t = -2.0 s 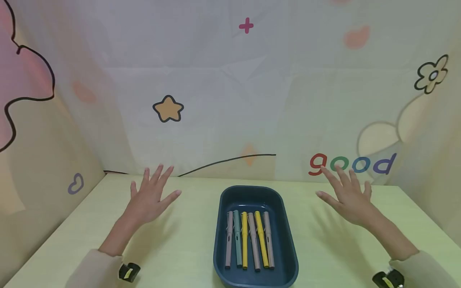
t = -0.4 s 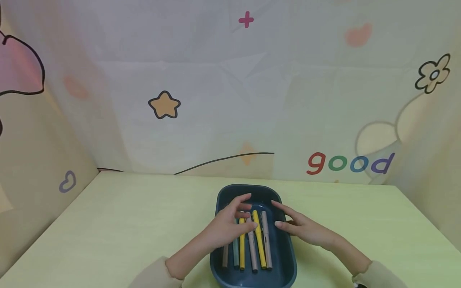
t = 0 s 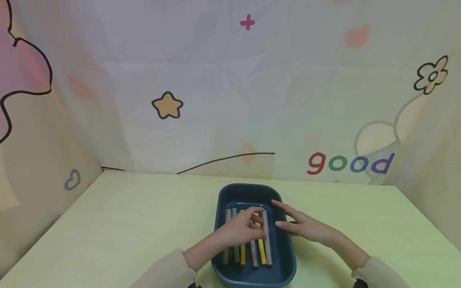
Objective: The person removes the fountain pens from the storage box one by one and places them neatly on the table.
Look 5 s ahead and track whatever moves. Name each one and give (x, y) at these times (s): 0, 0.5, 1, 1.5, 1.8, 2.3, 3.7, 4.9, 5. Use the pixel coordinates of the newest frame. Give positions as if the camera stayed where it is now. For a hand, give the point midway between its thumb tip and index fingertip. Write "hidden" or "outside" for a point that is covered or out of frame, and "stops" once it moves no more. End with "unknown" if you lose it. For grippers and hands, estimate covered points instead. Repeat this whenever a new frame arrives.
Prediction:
pale pink fountain pen: (267, 238) (267, 238) (269, 239) (269, 238) (268, 238) (267, 238) (241, 206) (196, 206) (195, 208)
left hand: (265, 216) (270, 226) (271, 230) (269, 221) (269, 222) (270, 238) (245, 200) (203, 200) (202, 202)

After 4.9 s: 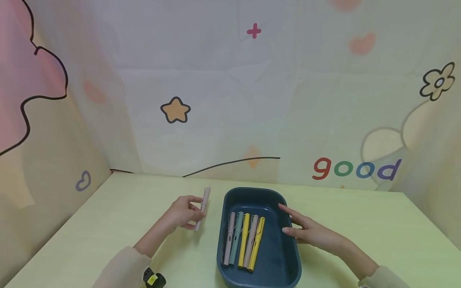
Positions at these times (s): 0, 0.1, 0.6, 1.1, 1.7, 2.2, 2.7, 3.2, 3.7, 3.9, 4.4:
pale pink fountain pen: (202, 209) (201, 210) (197, 216) (199, 219) (202, 222) stops
left hand: (208, 203) (207, 205) (203, 210) (204, 214) (207, 217) (208, 218) (207, 218) (207, 210) (222, 203) (232, 203) (253, 209)

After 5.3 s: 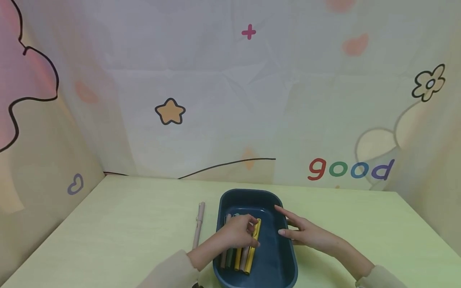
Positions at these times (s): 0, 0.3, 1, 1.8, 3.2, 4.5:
yellow fountain pen: (253, 246) (256, 249) (259, 254) (260, 254) (237, 214) (192, 212)
left hand: (259, 228) (261, 232) (260, 249) (261, 249) (243, 205) (199, 204)

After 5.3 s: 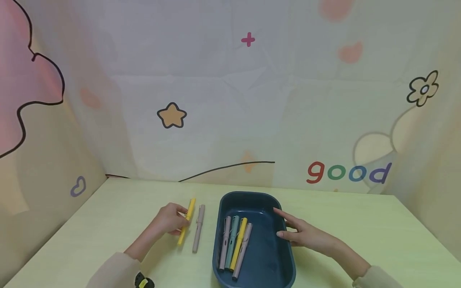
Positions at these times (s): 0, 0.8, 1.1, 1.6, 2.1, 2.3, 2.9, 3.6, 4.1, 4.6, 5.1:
left hand: (194, 214) (195, 218) (196, 217) (196, 217) (195, 217) (194, 215) (218, 202) (249, 218) (252, 230) (248, 242) (253, 247)

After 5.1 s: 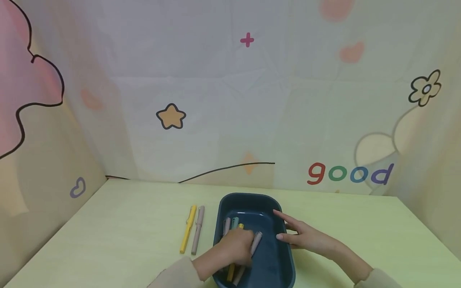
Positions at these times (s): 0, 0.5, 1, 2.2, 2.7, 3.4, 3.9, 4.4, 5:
pale pink fountain pen: (248, 258) (246, 249) (240, 230) (197, 214) (180, 215) (174, 221) (177, 223) (177, 227) (177, 227)
left hand: (252, 249) (253, 239) (246, 220) (205, 205) (190, 206) (184, 213) (186, 215) stops

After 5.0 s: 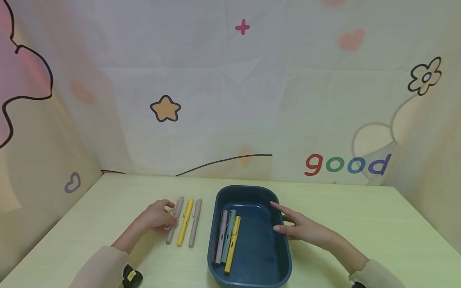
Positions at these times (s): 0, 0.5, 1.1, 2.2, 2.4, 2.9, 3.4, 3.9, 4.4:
yellow fountain pen: (233, 245) (233, 245) (233, 245) (233, 244) (233, 246) (237, 247) (239, 247) (245, 235) (244, 229)
left hand: (182, 211) (186, 197) (218, 197) (244, 221) (239, 230) (241, 236) (242, 238) (251, 224) (250, 216)

